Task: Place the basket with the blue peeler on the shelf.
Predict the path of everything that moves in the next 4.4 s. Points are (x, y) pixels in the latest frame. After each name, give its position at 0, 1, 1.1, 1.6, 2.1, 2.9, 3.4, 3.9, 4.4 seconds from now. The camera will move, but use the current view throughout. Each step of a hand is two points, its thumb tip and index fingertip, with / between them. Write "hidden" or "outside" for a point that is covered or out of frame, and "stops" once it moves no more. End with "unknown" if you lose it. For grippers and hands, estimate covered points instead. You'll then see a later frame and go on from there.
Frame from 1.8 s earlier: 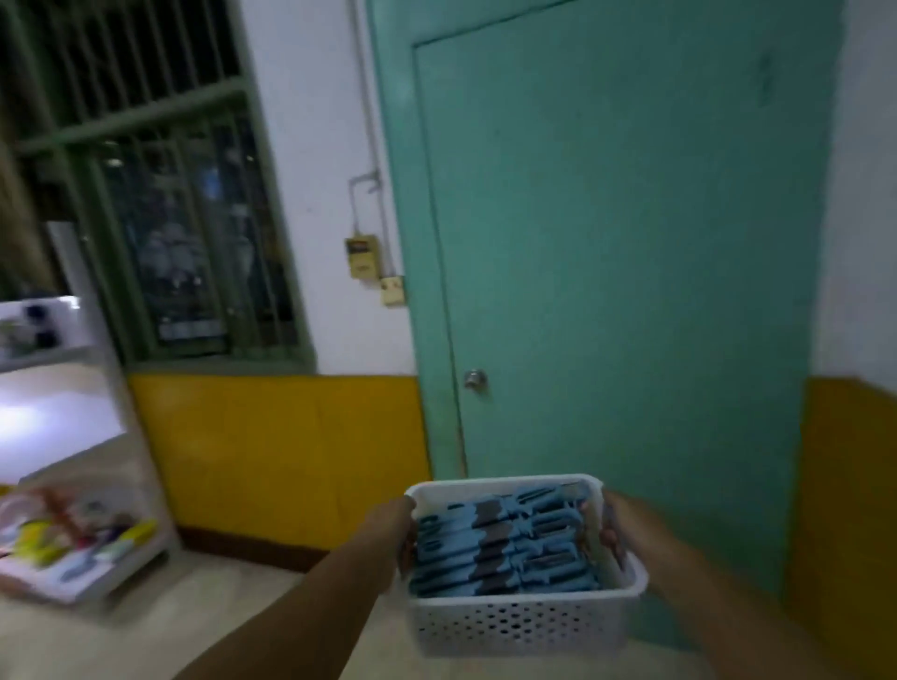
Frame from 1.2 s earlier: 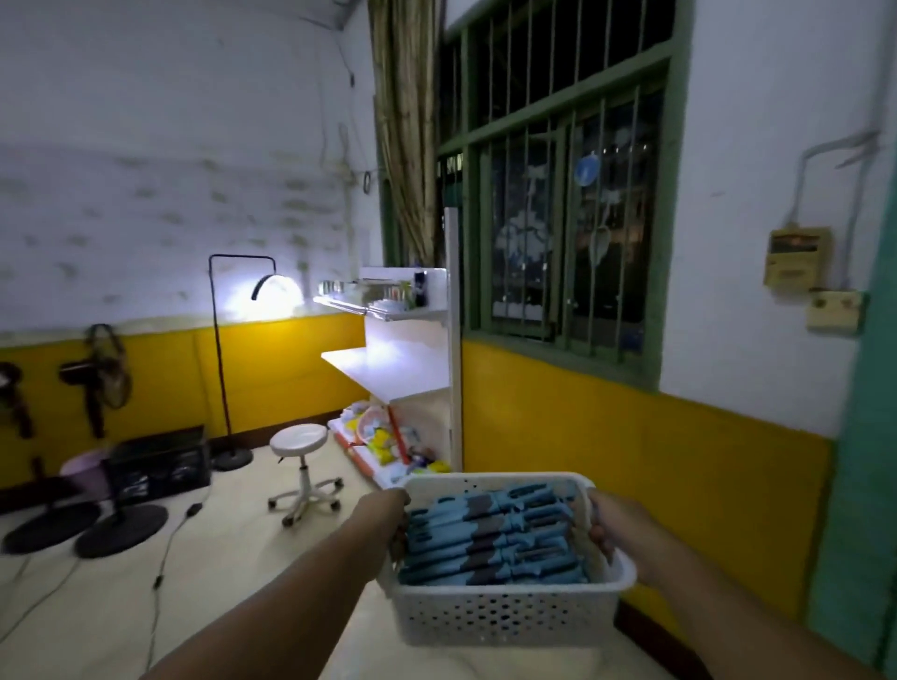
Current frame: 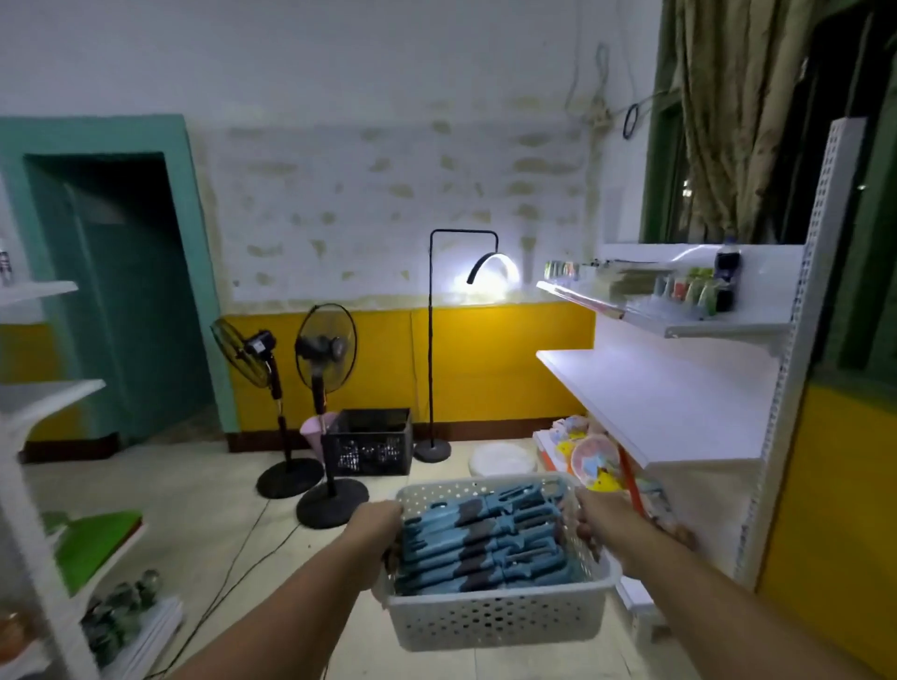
white basket of blue peelers: (495, 558) (430, 386) (431, 378) (444, 355) (460, 348) (526, 358) (551, 362) (551, 348) (569, 340)
left hand: (397, 511)/(408, 526) (392, 371)/(394, 373) (398, 366)/(398, 365) (418, 348)/(420, 349) (442, 341)/(441, 344) (523, 346)/(519, 350) (543, 356)/(539, 361) (537, 346)/(535, 350) (559, 338)/(557, 344)
right hand: (575, 493)/(576, 516) (463, 363)/(462, 369) (468, 361)/(464, 365) (469, 343)/(470, 346) (482, 340)/(480, 345) (549, 354)/(544, 358) (571, 359)/(567, 360) (568, 344)/(574, 347) (569, 356)/(577, 356)

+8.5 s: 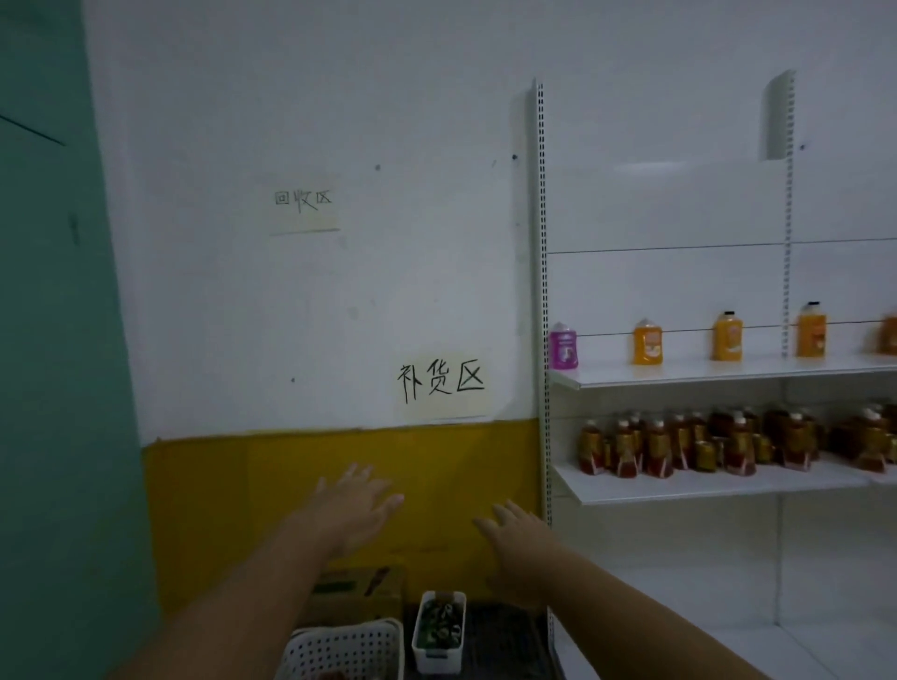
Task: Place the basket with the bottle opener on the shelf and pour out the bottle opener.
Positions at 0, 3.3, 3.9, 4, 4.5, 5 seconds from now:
white perforated bottle opener basket: (440, 631) (441, 581) (358, 501) (337, 500) (220, 656) hidden
pile of red, green and black bottle openers: (440, 623) (444, 597) (346, 505) (322, 503) outside hidden
left hand: (401, 492)/(394, 471) (402, 612)/(419, 604) (325, 528)/(338, 515) (303, 523)/(320, 511) outside unknown
right hand: (483, 564)/(470, 500) (440, 551)/(446, 553) (355, 472)/(364, 477) (336, 471)/(342, 477) (190, 546)/(220, 536) outside

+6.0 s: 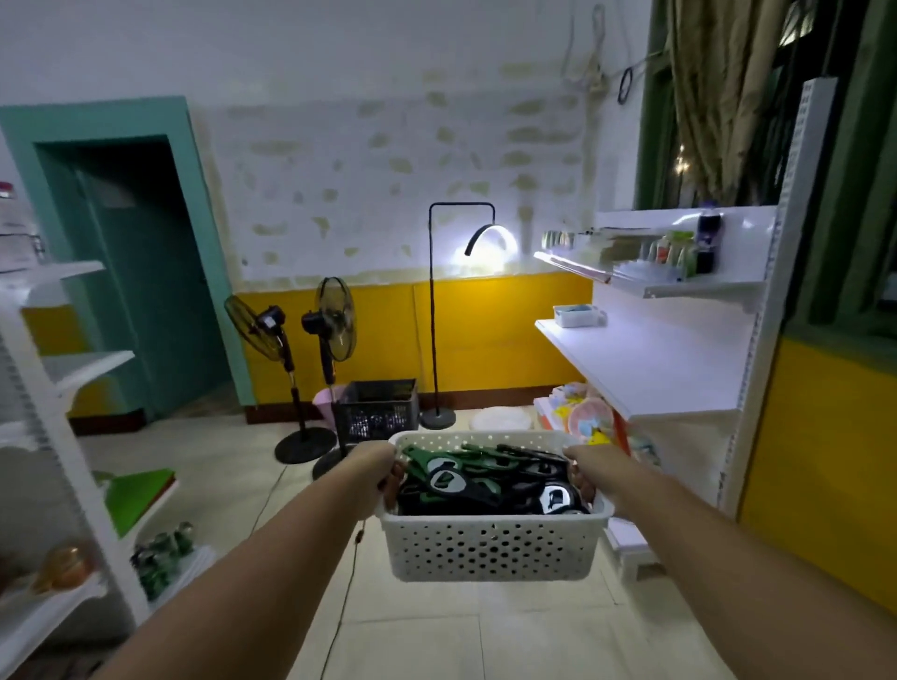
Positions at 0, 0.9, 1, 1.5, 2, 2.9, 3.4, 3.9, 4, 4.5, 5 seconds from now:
white perforated bottle opener basket: (489, 505) (457, 352) (459, 347) (455, 321) (486, 321) (578, 330) (597, 343) (599, 342) (599, 343) (595, 351) (592, 349)
pile of red, green and black bottle openers: (485, 480) (456, 345) (459, 340) (456, 316) (487, 318) (580, 328) (600, 342) stops
left hand: (385, 462)/(401, 466) (413, 339)/(417, 335) (420, 332)/(424, 328) (427, 312)/(426, 307) (469, 310)/(468, 307) (567, 315)/(566, 317) (599, 331)/(593, 332) (599, 328)/(592, 332) (599, 328)/(597, 334) (596, 331)/(597, 336) (590, 331)/(593, 335)
right hand: (568, 457)/(572, 467) (493, 338)/(493, 338) (496, 333)/(495, 333) (483, 312)/(485, 313) (510, 318)/(510, 320) (605, 335)/(600, 334) (620, 343)/(609, 349) (622, 343)/(609, 348) (623, 344)/(609, 349) (616, 347)/(607, 349) (611, 347)/(605, 348)

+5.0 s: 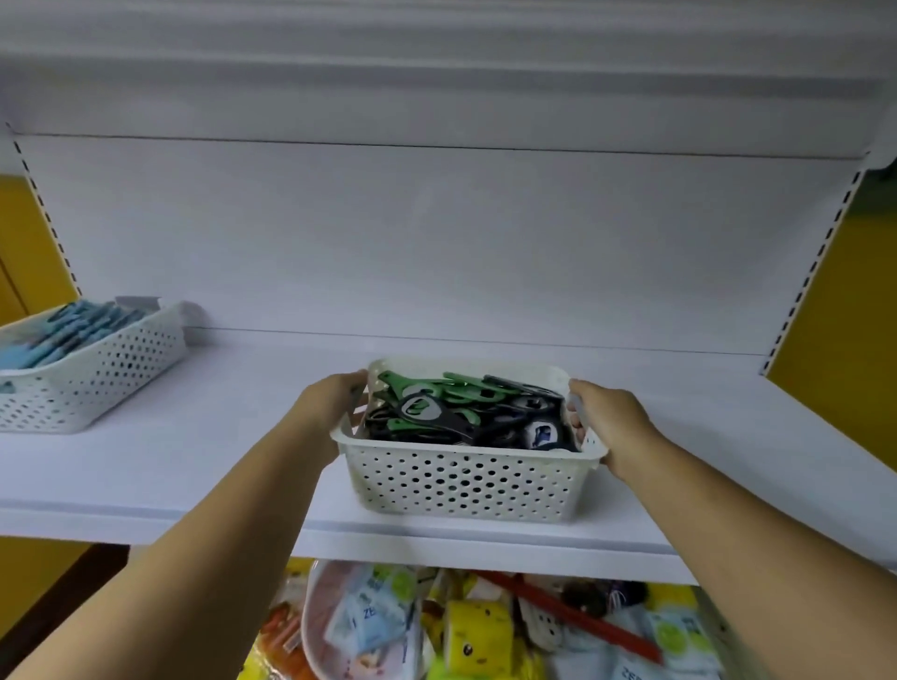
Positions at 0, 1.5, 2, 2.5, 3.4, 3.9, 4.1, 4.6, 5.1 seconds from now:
white perforated bottle opener basket: (469, 442) (475, 350) (470, 335) (471, 337) (498, 350) (546, 350) (580, 360) (627, 341) (588, 343)
pile of red, green and black bottle openers: (469, 412) hidden hidden hidden (399, 365) (424, 368) (448, 378) (490, 389) (475, 393)
left hand: (365, 378)/(381, 389) (378, 361)/(385, 384) (384, 377)/(396, 392) (414, 396)/(408, 381) (446, 405)/(425, 349) (491, 399)/(468, 333) (531, 409)/(497, 341) (553, 410)/(519, 351) (588, 437)/(572, 386)
right hand: (569, 393)/(565, 409) (532, 328)/(542, 344) (525, 298)/(526, 338) (525, 371)/(523, 377) (555, 355)/(565, 354) (615, 341)/(609, 358) (661, 343)/(646, 366) (718, 356)/(687, 373) (678, 350)/(650, 371)

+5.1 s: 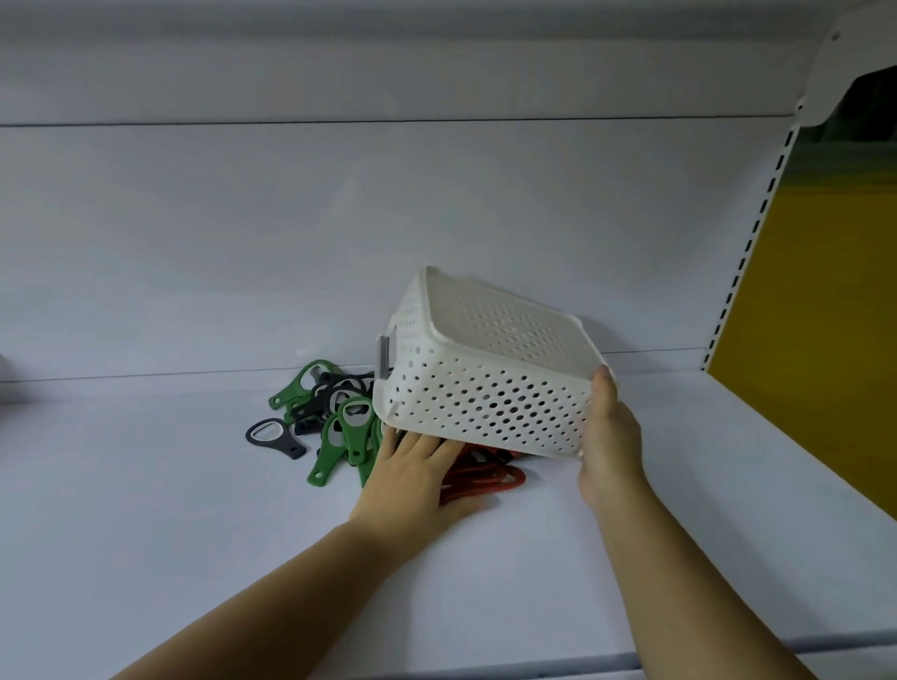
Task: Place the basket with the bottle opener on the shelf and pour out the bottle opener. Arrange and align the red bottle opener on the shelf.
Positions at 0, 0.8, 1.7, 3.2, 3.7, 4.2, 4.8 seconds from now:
white perforated bottle opener basket: (491, 367) (561, 334) (641, 307) outside (113, 391) stops
pile of red, green and black bottle openers: (378, 428) (410, 422) (431, 423) stops
left hand: (495, 493)/(478, 422) (543, 481)/(563, 446) (560, 454)/(573, 409) outside (47, 513)/(93, 505) (430, 504)/(458, 526) (460, 458)/(487, 443)
right hand: (600, 365)/(572, 391) (658, 372)/(626, 383) (747, 389)/(706, 371) (118, 546)/(126, 517) (183, 548)/(188, 560) (621, 426)/(618, 434) (597, 422)/(598, 427)

